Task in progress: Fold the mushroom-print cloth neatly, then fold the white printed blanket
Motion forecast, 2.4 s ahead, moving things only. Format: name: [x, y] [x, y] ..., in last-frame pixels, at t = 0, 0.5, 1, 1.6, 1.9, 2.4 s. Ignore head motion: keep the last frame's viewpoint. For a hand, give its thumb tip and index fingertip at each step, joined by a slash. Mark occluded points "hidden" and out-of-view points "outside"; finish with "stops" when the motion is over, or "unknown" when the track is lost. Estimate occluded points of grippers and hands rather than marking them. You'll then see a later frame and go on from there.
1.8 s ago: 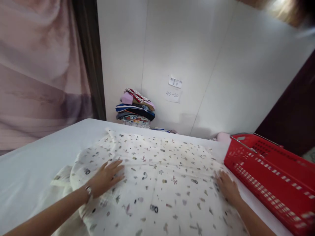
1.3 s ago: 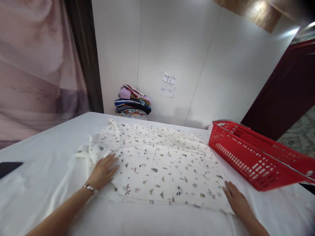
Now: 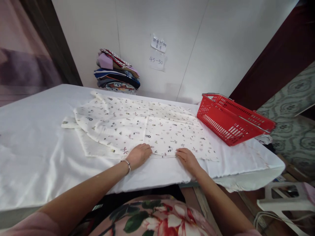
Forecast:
left hand: [151, 153]/[151, 155] [151, 155]/[151, 157] [154, 158]/[154, 156] [156, 158]/[157, 158] stops
right hand: [178, 155]/[174, 154] [180, 156]/[176, 156] [178, 156]/[175, 155] [216, 153]/[217, 156] [217, 153]/[217, 154] [214, 157]/[216, 159]

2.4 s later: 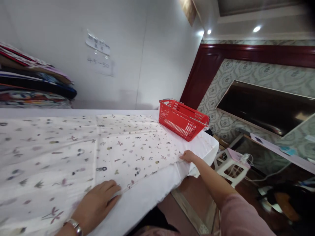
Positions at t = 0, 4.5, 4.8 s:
white mushroom-print cloth: [94, 151] [73, 152] [58, 157]
right hand: [181, 158]/[183, 159] outside outside

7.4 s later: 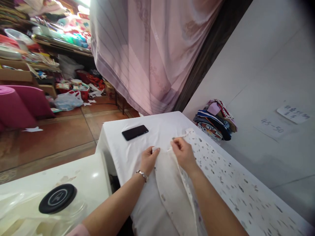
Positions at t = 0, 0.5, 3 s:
white mushroom-print cloth: [234, 197] [228, 196] [248, 231]
left hand: [160, 149]/[158, 154] [155, 148]/[155, 155] [152, 146]/[152, 152]
right hand: [173, 143]/[172, 146] [157, 151]/[157, 152] [174, 218]/[170, 214]

